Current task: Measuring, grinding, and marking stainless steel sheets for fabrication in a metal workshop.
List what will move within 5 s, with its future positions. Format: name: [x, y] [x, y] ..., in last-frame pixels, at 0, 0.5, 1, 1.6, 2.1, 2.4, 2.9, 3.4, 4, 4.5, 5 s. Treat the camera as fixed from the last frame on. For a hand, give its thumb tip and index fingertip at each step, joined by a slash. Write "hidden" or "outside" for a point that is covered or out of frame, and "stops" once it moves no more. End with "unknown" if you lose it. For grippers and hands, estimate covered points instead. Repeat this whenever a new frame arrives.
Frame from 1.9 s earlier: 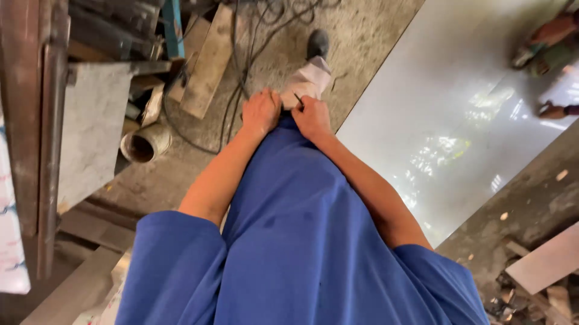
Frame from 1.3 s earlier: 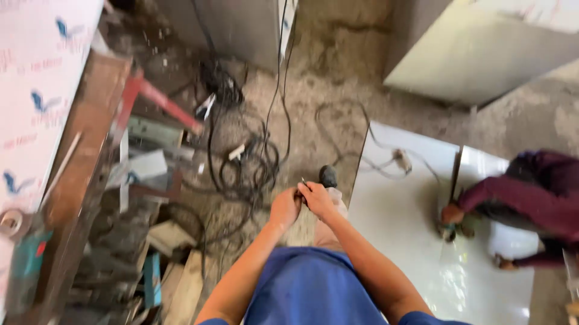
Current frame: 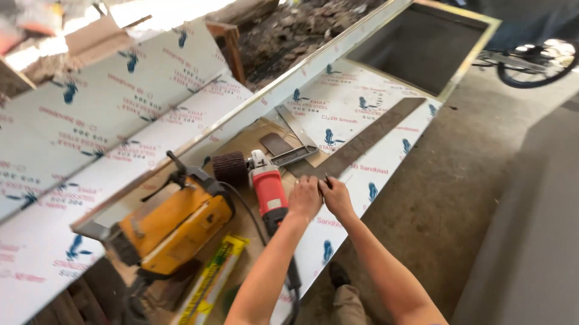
thin metal scriber: [327, 182] [326, 169] hidden hidden hidden hidden hidden hidden hidden hidden hidden
steel try square with black handle: [297, 140] [297, 145] [338, 125] outside outside outside hidden hidden hidden hidden hidden
left hand: [317, 188]/[314, 184] [310, 161]/[295, 146] [355, 153]/[345, 140] outside outside outside unknown
right hand: [319, 181]/[321, 186] [318, 156]/[315, 162] [359, 133]/[355, 137] outside outside outside unknown

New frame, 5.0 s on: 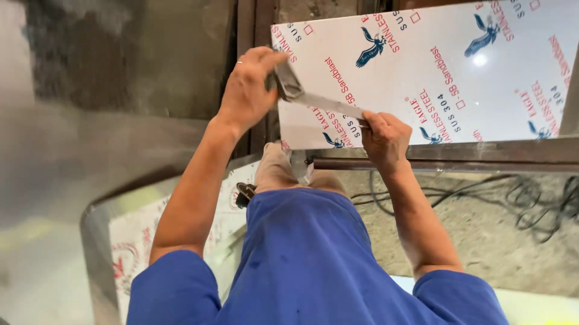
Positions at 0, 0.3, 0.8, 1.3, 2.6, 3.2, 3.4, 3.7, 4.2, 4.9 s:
thin metal scriber: hidden hidden hidden hidden [270, 88] [280, 82] [280, 83] [279, 83] [279, 82] [277, 90]
steel try square with black handle: [318, 102] [330, 76] [304, 50] [298, 54] [301, 63] [297, 68] [297, 67] [297, 67] [296, 62] [296, 79]
left hand: [290, 90]/[291, 64] [315, 18]/[311, 14] outside [327, 19]/[326, 23] [328, 29]/[324, 33] [325, 27]/[323, 29] [326, 26]/[324, 29] [327, 27]/[321, 27] [318, 24]/[315, 15] outside/[294, 64]
right hand: [360, 118]/[363, 114] [359, 103]/[360, 95] [302, 98]/[331, 91] [301, 97]/[318, 99] [281, 80]/[276, 82] [296, 78]/[287, 74] [296, 78]/[285, 74] [295, 77]/[285, 74] [295, 76]/[287, 74] [286, 83]/[278, 78]

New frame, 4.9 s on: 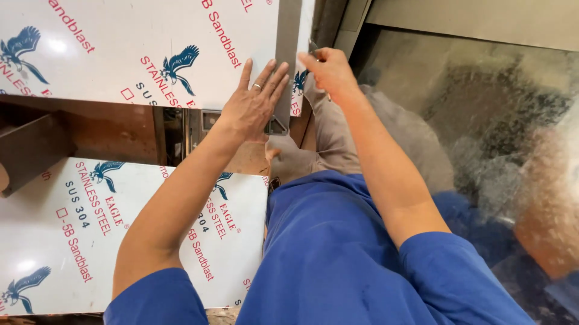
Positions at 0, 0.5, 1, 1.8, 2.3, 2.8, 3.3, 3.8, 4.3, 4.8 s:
thin metal scriber: [314, 51] [311, 4] [323, 48] [340, 111] [381, 24] [336, 47] [327, 32] [296, 40] [319, 34] [320, 29]
steel try square with black handle: [287, 59] [286, 55] [284, 59] [286, 61] [258, 38] [270, 41] outside outside outside outside
left hand: [263, 149]/[286, 78] [260, 151]/[285, 81] [255, 148]/[285, 80] [257, 144]/[282, 87] [224, 93]/[229, 76] [210, 8]/[224, 8] outside outside outside outside
right hand: [300, 57]/[309, 67] [315, 11]/[313, 11] unknown

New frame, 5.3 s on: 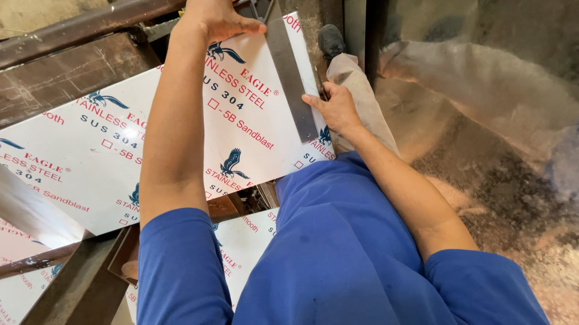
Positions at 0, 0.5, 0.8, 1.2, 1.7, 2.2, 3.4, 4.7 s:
left hand: [262, 33]/outside [263, 31]/[244, 7] [260, 33]/[242, 9] [265, 31]/[242, 14] [266, 31]/[259, 33] [263, 36]/[244, 26] [264, 38]/[248, 38] [263, 37]/[239, 21]
right hand: [305, 98]/[311, 98] [307, 98]/[313, 100] [305, 99]/[313, 102] [307, 99]/[315, 103] [309, 96]/[317, 96] [303, 88]/[315, 81] [300, 92]/[310, 91] [304, 80]/[304, 82]

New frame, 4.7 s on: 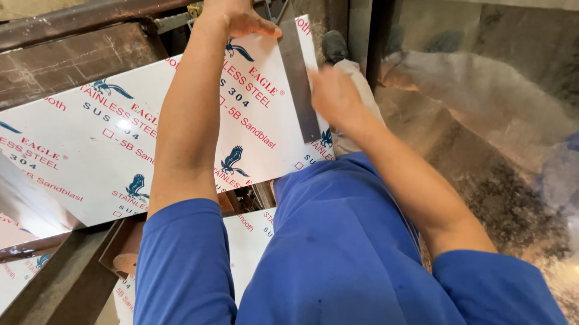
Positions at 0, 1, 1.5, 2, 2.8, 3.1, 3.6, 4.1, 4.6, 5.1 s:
thin metal scriber: hidden [356, 28] [347, 46] [356, 38] [367, 59] [371, 101] [367, 113] [357, 97] [297, 106] [209, 143]
steel try square with black handle: [296, 72] [232, 150] [235, 159] [267, 143] [278, 116] [283, 124] [286, 127] [231, 131] [189, 138] [189, 138]
left hand: [278, 35]/[254, 17] [217, 176]/[220, 179] [222, 197]/[218, 195] [273, 181]/[271, 187] [305, 163]/[293, 144] [309, 171]/[285, 146] [307, 169]/[286, 146] [266, 150]/[237, 145] [318, 159]/[306, 165] [324, 151]/[315, 147]
right hand: [315, 80]/[315, 83] [361, 40]/[359, 45] [352, 54]/[350, 59] [356, 42]/[347, 40] [373, 66]/[365, 64] [374, 109]/[368, 106] [372, 120]/[366, 116] [361, 103]/[356, 102] [302, 108]/[304, 105] [219, 144]/[207, 136]

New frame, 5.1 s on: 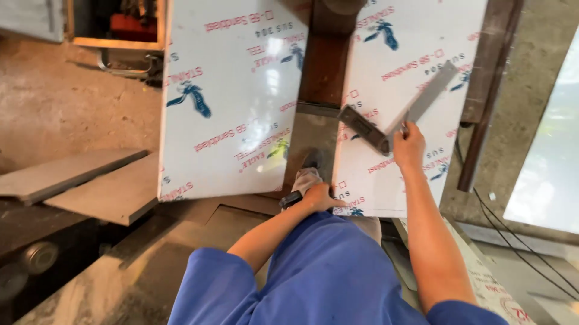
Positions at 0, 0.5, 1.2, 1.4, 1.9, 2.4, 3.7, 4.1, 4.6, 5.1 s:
thin metal scriber: [404, 126] [386, 102] stops
thin brown cutting disc: [344, 5] [344, 5] [344, 5] [359, 5] [434, 74] stops
left hand: [346, 208]/[334, 196] [349, 173]/[333, 168] outside/[333, 14] [356, 15]/[352, 24] [431, 85]/[432, 89] [430, 85]/[431, 97] outside outside outside outside
right hand: [397, 132]/[401, 124] [400, 123]/[400, 121] [492, 155]/[486, 153] [501, 161]/[494, 161] [541, 133]/[535, 137] [549, 70]/[540, 72] outside outside outside outside

